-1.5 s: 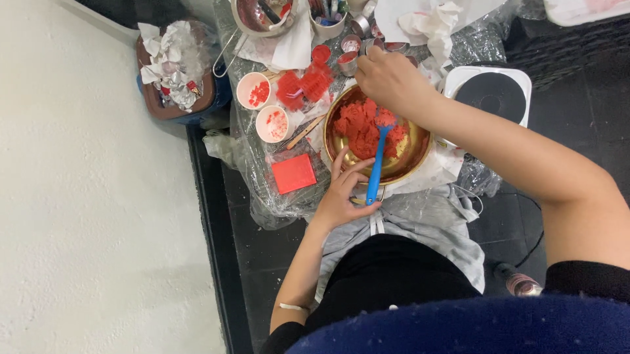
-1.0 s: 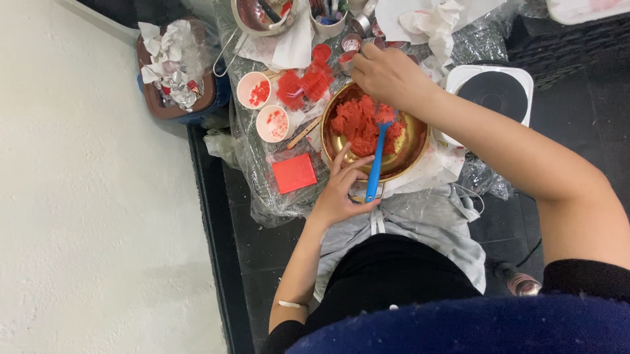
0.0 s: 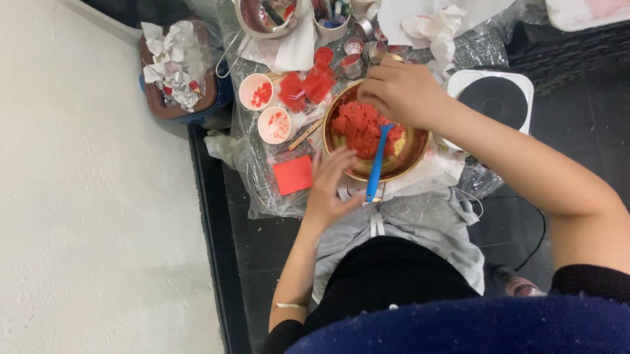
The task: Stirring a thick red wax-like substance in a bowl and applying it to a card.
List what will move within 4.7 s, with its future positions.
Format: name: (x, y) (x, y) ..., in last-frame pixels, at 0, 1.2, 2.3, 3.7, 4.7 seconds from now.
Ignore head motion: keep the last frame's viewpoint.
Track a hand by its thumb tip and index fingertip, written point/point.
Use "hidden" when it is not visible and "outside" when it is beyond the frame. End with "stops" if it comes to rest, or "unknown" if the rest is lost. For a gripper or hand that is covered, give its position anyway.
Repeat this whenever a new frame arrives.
left hand: (372, 204)/(361, 164) (359, 159)/(356, 147) (343, 178)/(340, 173) (343, 154)/(341, 150) (344, 138)/(356, 129)
right hand: (366, 101)/(368, 98) (385, 158)/(383, 148) (388, 152)/(381, 144) (391, 148)/(385, 141) (390, 148)/(389, 142)

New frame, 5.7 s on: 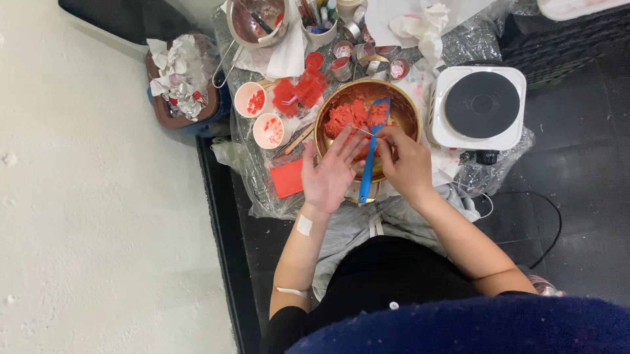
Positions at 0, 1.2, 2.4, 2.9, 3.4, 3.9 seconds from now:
blue silicone spatula: (371, 150) (371, 150) (370, 151) (427, 139) (413, 135) (393, 120)
left hand: (309, 140)/(353, 125) (341, 144)/(340, 143) (297, 147)/(293, 149) (343, 171)/(316, 149) (327, 155)/(313, 128) (311, 157)/(300, 141)
right hand: (380, 140)/(381, 134) (384, 146)/(387, 140) (376, 182)/(361, 172) (430, 142)/(430, 142) (431, 138)/(429, 131) (406, 117)/(403, 111)

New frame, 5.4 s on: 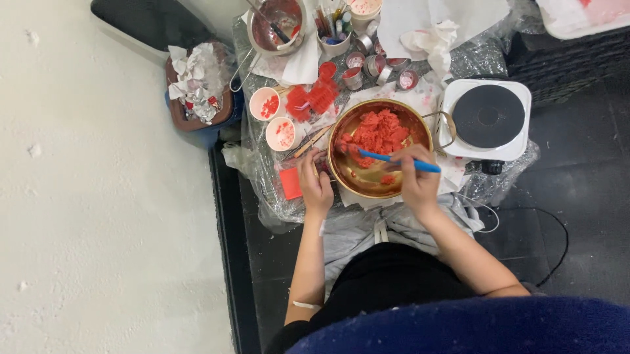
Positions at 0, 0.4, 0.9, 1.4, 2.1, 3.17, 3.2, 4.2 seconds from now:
blue silicone spatula: (390, 158) (390, 167) (400, 172) (390, 169) (449, 154) (411, 135) (404, 140) (433, 166)
right hand: (406, 156)/(395, 159) (393, 175)/(393, 173) (401, 169)/(400, 173) (388, 164)/(393, 167) (464, 138)/(453, 154) (421, 145)/(416, 141) (416, 152)/(409, 147) (442, 160)/(441, 161)

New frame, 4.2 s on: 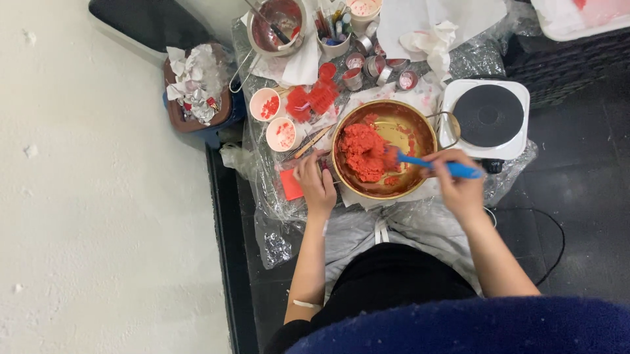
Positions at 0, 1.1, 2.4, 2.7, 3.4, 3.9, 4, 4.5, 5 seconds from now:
gold metal bowl with handles: (385, 149) (385, 150) (386, 151) (386, 152) (378, 155) (369, 154) stops
blue silicone spatula: (429, 165) (436, 171) (406, 185) (418, 164) (390, 173) (382, 172) (378, 176) (386, 165) (388, 170)
left hand: (326, 171)/(318, 153) (330, 171)/(324, 168) (335, 173)/(326, 172) (334, 173)/(326, 174) (329, 183)/(321, 181) (319, 185)/(315, 185) stops
right hand: (438, 159)/(437, 160) (445, 158)/(442, 164) (412, 177)/(410, 187) (418, 159)/(413, 170) (390, 186)/(419, 138) (380, 186)/(397, 138) (378, 199)/(383, 155) (387, 179)/(409, 124) (390, 178)/(415, 130)

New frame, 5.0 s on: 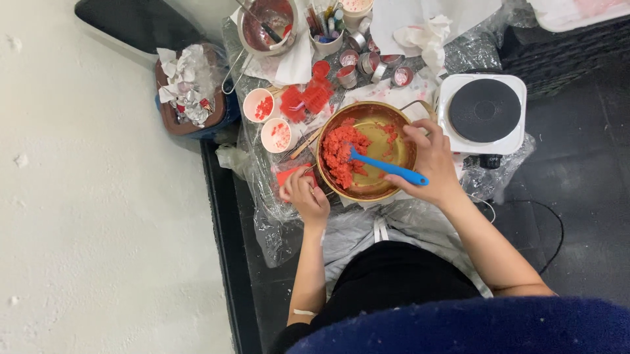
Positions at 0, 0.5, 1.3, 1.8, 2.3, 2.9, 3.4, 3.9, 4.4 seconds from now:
blue silicone spatula: (384, 166) (386, 161) (386, 159) (386, 159) (386, 159) (386, 159) (388, 158) (376, 136) (419, 128)
left hand: (317, 183)/(313, 183) (317, 183)/(313, 183) (319, 184)/(313, 183) (319, 183)/(312, 181) (319, 183)/(312, 181) (321, 184)/(312, 181) (324, 184)/(312, 180) (347, 192)/(316, 185) (345, 191)/(317, 185)
right hand: (386, 175)/(411, 126) (398, 170)/(430, 115) (418, 154)/(454, 109) (395, 146)/(422, 97) (393, 143)/(385, 115) (402, 143)/(403, 118) (423, 160)/(434, 145) (385, 128)/(380, 125) (416, 125)/(420, 126)

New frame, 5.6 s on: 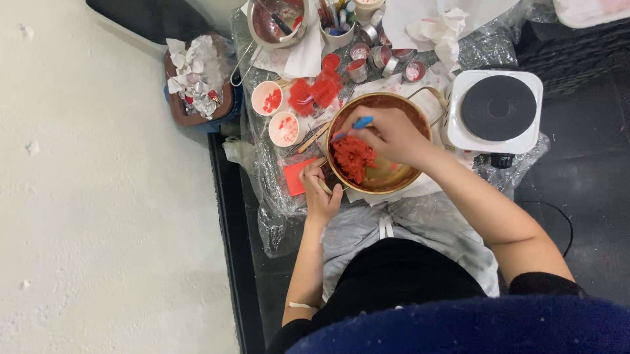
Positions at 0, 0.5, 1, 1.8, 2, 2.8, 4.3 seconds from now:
blue silicone spatula: (350, 129) (363, 116) (390, 109) (391, 141) (390, 142) (393, 131) (430, 118)
left hand: (342, 183)/(323, 171) (343, 184)/(325, 172) (343, 183)/(325, 166) (385, 142)/(376, 135) (382, 148)/(375, 144) (351, 160)/(342, 148) (336, 198)/(343, 187)
right hand: (356, 130)/(351, 125) (365, 106)/(363, 108) (399, 101)/(392, 101) (415, 125)/(406, 108) (419, 124)/(411, 109) (395, 139)/(393, 130) (422, 124)/(429, 111)

